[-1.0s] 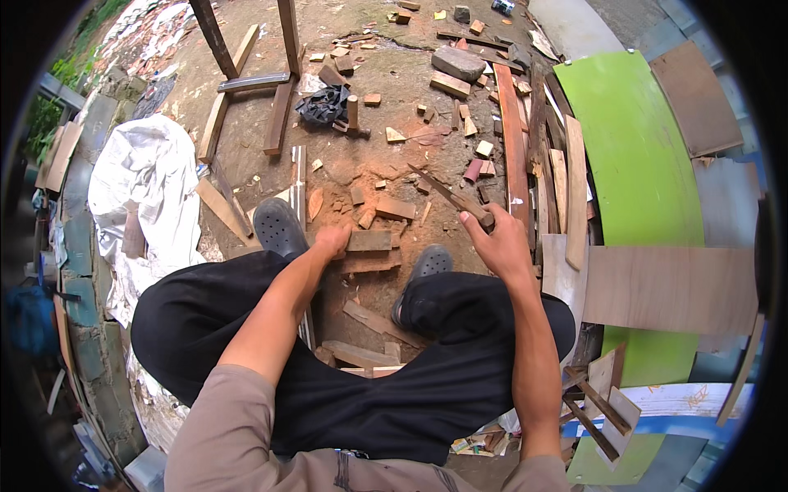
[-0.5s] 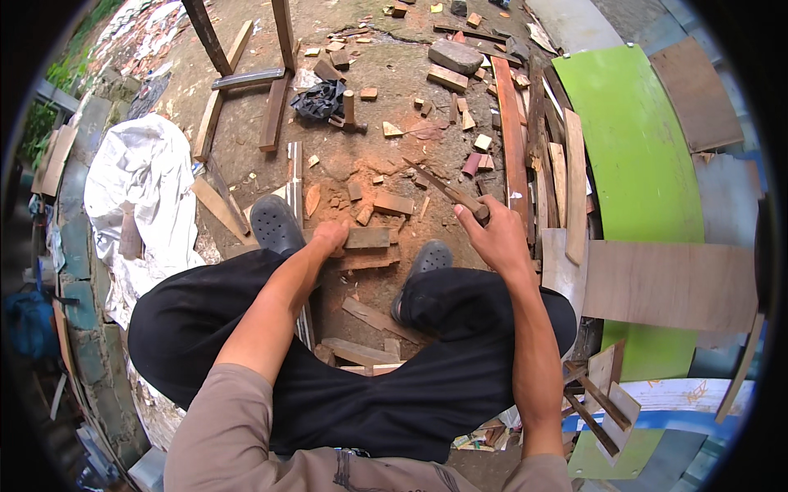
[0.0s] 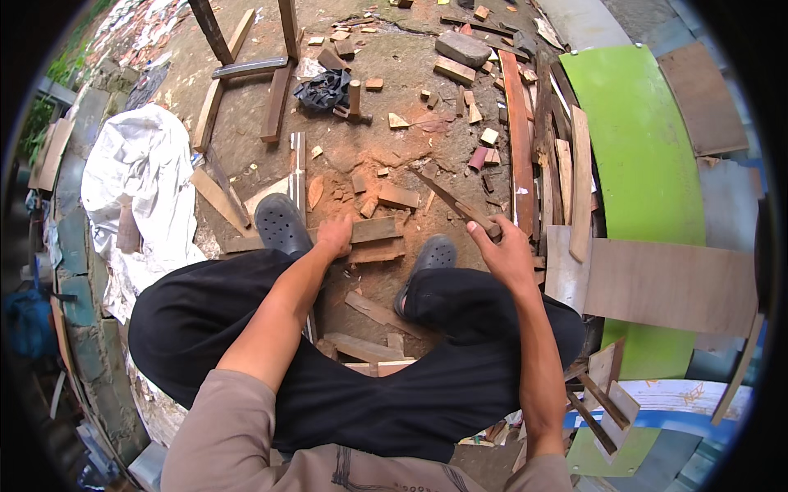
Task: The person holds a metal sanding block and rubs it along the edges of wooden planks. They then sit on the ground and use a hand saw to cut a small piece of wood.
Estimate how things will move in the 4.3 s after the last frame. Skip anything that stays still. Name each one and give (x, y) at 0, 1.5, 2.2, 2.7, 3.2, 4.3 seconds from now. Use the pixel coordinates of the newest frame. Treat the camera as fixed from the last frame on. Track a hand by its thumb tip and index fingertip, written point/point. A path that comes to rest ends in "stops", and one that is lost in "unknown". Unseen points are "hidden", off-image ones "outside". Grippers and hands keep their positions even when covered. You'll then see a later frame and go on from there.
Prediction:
hand saw with wooden handle: (461, 208) (411, 249) (402, 267) (399, 275) (401, 277) (395, 285)
left hand: (346, 246)/(343, 224) (332, 241)/(339, 222) (366, 236)/(350, 219) (371, 225)/(360, 221) (368, 226)/(359, 223) (374, 221)/(358, 218)
right hand: (470, 226)/(481, 232) (405, 273)/(413, 277) (402, 301)/(411, 307) (392, 310)/(402, 316) (396, 310)/(405, 313) (391, 321)/(405, 295)

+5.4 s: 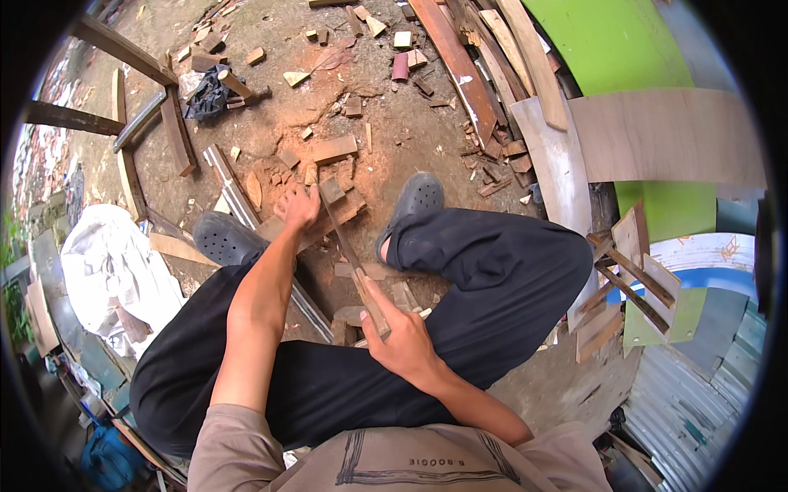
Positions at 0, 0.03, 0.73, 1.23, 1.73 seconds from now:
hand saw with wooden handle: (353, 261) (354, 260) (345, 243) (354, 261) (352, 254)
right hand: (365, 314)/(369, 274) (364, 310)/(367, 272) (355, 284)/(358, 243) (364, 299)/(363, 256) (363, 289)/(361, 247)

